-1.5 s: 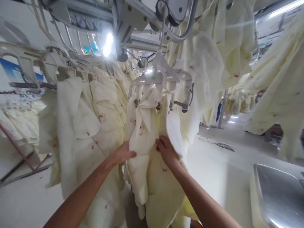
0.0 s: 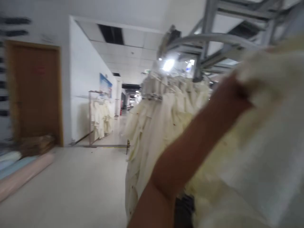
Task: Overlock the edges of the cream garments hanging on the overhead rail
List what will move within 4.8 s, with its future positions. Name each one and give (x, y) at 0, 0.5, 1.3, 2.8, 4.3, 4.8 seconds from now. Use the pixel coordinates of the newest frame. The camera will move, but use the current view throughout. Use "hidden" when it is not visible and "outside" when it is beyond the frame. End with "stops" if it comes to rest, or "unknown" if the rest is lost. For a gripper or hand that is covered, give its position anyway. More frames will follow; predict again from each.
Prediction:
cream garment with small red prints: hidden outside (282, 198) outside outside outside

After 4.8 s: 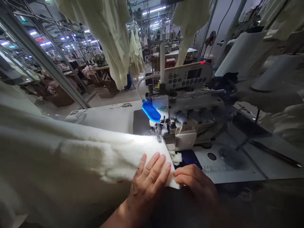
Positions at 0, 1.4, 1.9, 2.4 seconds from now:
cream garment with small red prints: (76, 165) hidden outside outside

